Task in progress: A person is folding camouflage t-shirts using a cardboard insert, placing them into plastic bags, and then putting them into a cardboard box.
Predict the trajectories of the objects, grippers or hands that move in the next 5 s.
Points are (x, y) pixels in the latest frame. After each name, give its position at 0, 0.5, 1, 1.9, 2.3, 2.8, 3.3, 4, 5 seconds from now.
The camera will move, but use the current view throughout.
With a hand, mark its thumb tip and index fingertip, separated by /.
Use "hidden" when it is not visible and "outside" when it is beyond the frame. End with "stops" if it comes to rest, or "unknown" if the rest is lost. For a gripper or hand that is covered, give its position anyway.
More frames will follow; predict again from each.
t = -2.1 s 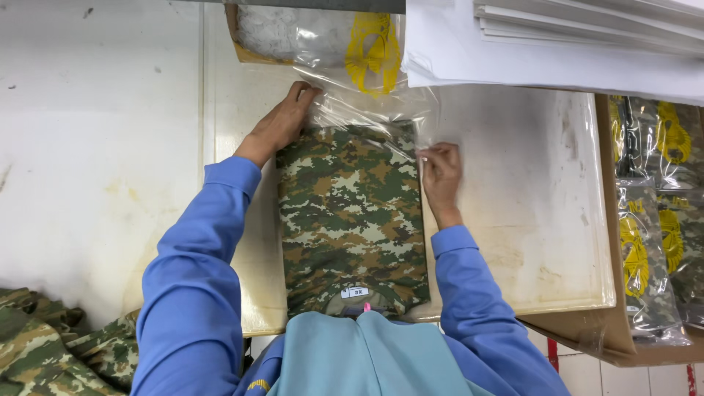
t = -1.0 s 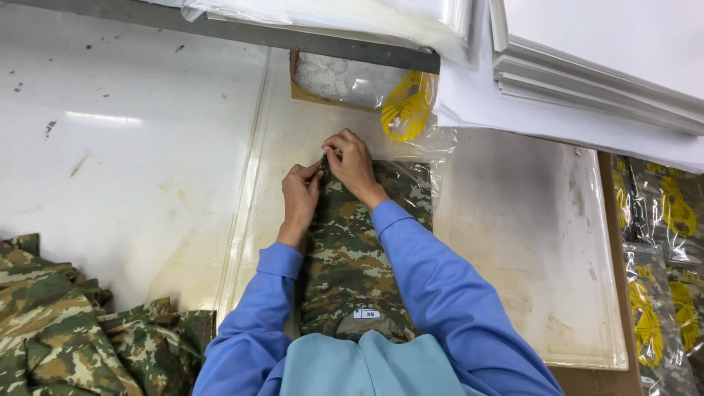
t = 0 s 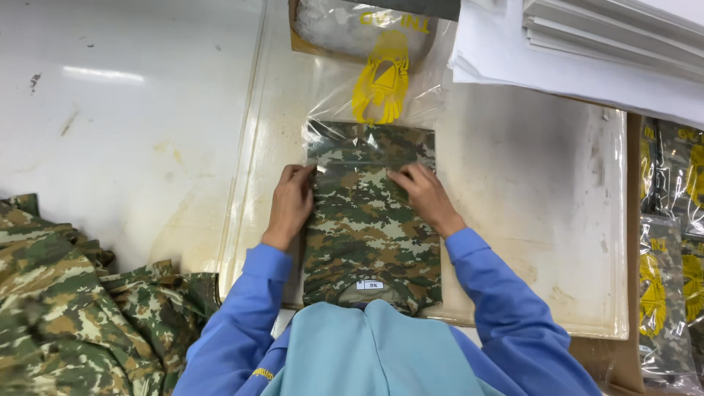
folded camouflage t-shirt: (372, 217) (372, 217) (372, 217) (409, 234) (411, 228) (426, 204) (438, 199) (437, 185) (547, 252)
clear plastic bag with yellow emblem: (377, 88) (383, 102) (358, 140) (413, 218) (416, 217) (434, 205) (444, 201) (442, 187) (588, 270)
left hand: (308, 196)/(315, 173) (325, 180)/(322, 179) (308, 224)/(300, 220) (344, 318)/(339, 312) (337, 306)/(336, 301) (367, 294)/(365, 278) (405, 305)/(396, 286) (406, 288)/(401, 263) (440, 299)/(413, 297)
right hand: (407, 190)/(392, 186) (436, 174)/(439, 183) (450, 225)/(445, 223) (477, 314)/(472, 316) (467, 347)/(473, 305) (478, 307)/(489, 295) (438, 293)/(446, 296) (453, 282)/(456, 286) outside

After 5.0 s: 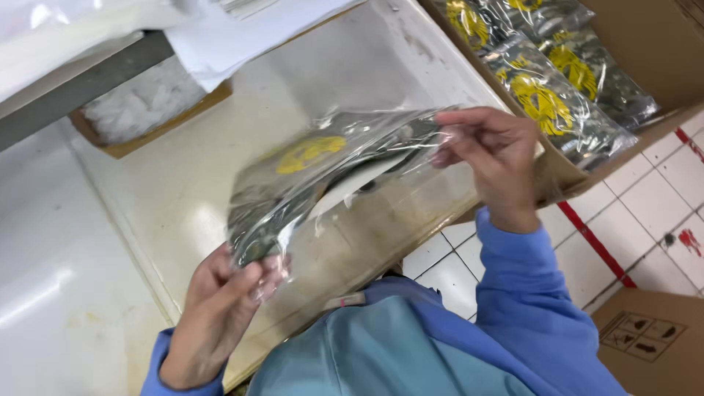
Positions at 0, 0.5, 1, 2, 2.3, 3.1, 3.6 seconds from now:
folded camouflage t-shirt: (330, 176) (691, 70) outside (601, 61) (597, 60) hidden hidden
clear plastic bag with yellow emblem: (330, 174) (692, 74) outside (600, 56) (598, 56) hidden hidden
left hand: (264, 279)/(244, 295) (529, 165)/(501, 190) outside (482, 134)/(472, 123) (467, 147)/(455, 134) outside outside

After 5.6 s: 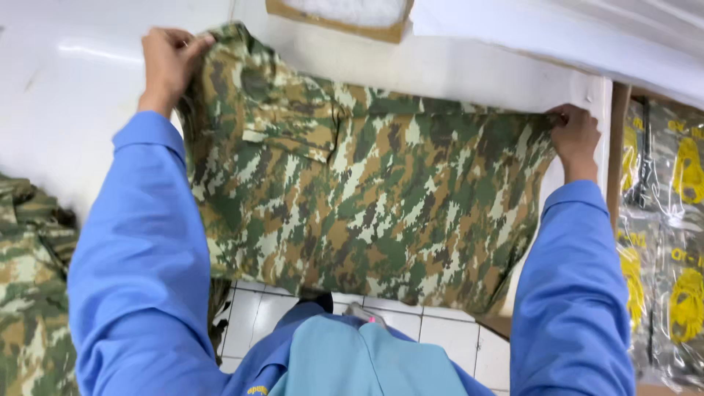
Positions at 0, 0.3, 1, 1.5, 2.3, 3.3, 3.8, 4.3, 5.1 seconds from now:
camouflage t-shirt: (368, 198) (369, 180) (370, 177) (361, 166) (370, 174) (352, 173) (350, 154) stops
white cardboard insert: hidden hidden hidden hidden hidden hidden hidden outside (240, 169)
left hand: (209, 36)/(179, 59) (218, 19)/(200, 42) unknown
right hand: (569, 126)/(554, 118) (584, 107)/(578, 100) (563, 142)/(577, 122) (505, 300)/(528, 301) (473, 329)/(499, 302) (474, 139)/(473, 132) unknown

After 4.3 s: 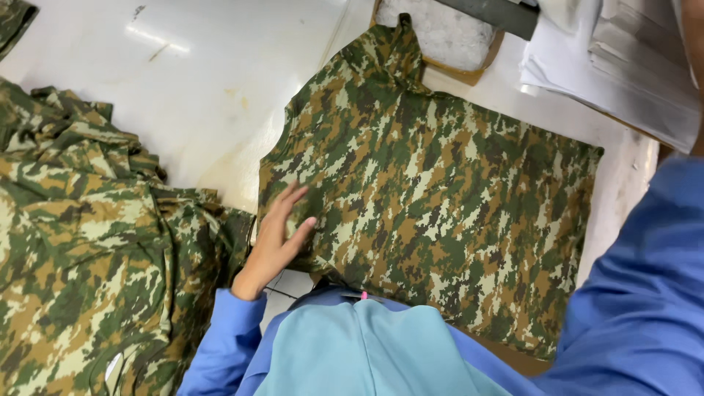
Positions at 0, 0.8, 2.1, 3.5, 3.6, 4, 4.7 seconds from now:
camouflage t-shirt: (435, 198) (435, 198) (435, 198) (424, 194) (430, 197) (467, 182) (462, 187)
white cardboard insert: (665, 38) (353, 176) (331, 165) (348, 175) (353, 175) (353, 150) (366, 143)
left hand: (316, 222)/(309, 192) (293, 183)/(298, 167) (269, 199)/(254, 183) (309, 300)/(305, 299) (308, 308)/(305, 304) (347, 156)/(365, 154) (279, 204)/(254, 175)
right hand: (647, 18)/(644, 31) (379, 128)/(378, 101) (354, 127)/(351, 104) (409, 219)/(392, 192) (410, 218)/(393, 190) (419, 217)/(406, 189) (404, 231)/(411, 204)

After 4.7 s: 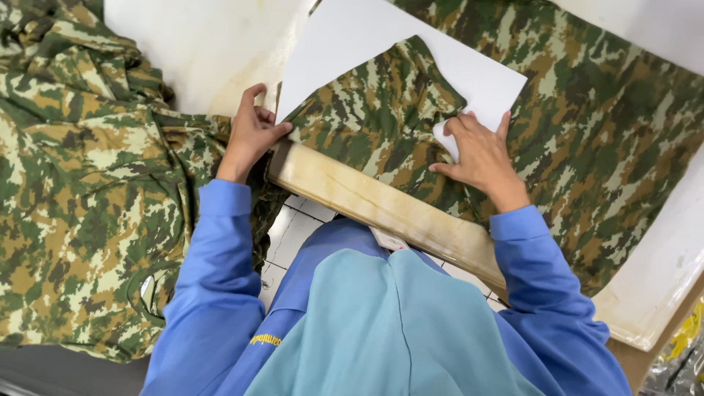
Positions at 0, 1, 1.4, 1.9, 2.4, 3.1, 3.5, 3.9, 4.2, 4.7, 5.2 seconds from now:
camouflage t-shirt: (517, 126) (462, 138) (457, 137) (463, 134) (461, 149) (447, 158) (447, 156) (438, 155) (453, 151) (482, 151) (479, 148)
white cardboard insert: (401, 61) (331, 65) stops
left hand: (290, 133)/(262, 94) (428, 172)/(426, 167) (423, 168)/(430, 164) (426, 126)/(446, 99) outside (484, 161)/(511, 143) (487, 200)/(513, 158) (477, 184)/(495, 160) (490, 181)/(505, 158) (346, 170)/(352, 160) (342, 129)/(351, 112)
right hand: (434, 177)/(448, 145) (639, 293)/(647, 287) (648, 255)/(669, 247) (645, 208)/(671, 189) (670, 126)/(682, 117) (657, 235)/(658, 224) (688, 224)/outside (635, 214)/(668, 232) (651, 217)/(679, 233) (435, 175)/(437, 159) (373, 184)/(371, 175)

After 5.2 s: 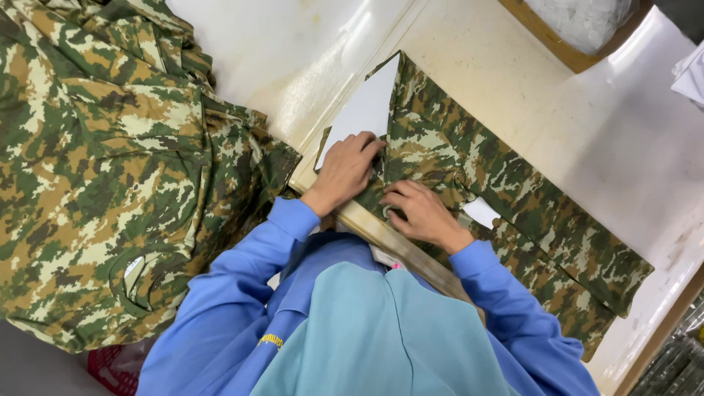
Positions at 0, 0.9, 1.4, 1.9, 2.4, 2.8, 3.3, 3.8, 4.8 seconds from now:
camouflage t-shirt: (473, 204) (483, 206) (492, 216) (494, 217) (479, 204) (495, 206) (499, 205) (497, 198) (505, 213)
left hand: (371, 165)/(382, 152) (245, 323)/(244, 309) (400, 228)/(408, 203) (385, 171)/(387, 158) (379, 145)/(377, 150) (383, 135)/(378, 144) (386, 142)/(381, 146) (388, 141)/(386, 144) (393, 143)/(387, 143)
right hand: (390, 219)/(388, 211) (423, 156)/(422, 160) (474, 267)/(476, 257) (453, 212)/(448, 204) (397, 156)/(393, 144) (387, 163)/(383, 149) (703, 60)/(697, 37) (576, 36)/(578, 24) (414, 144)/(413, 141)

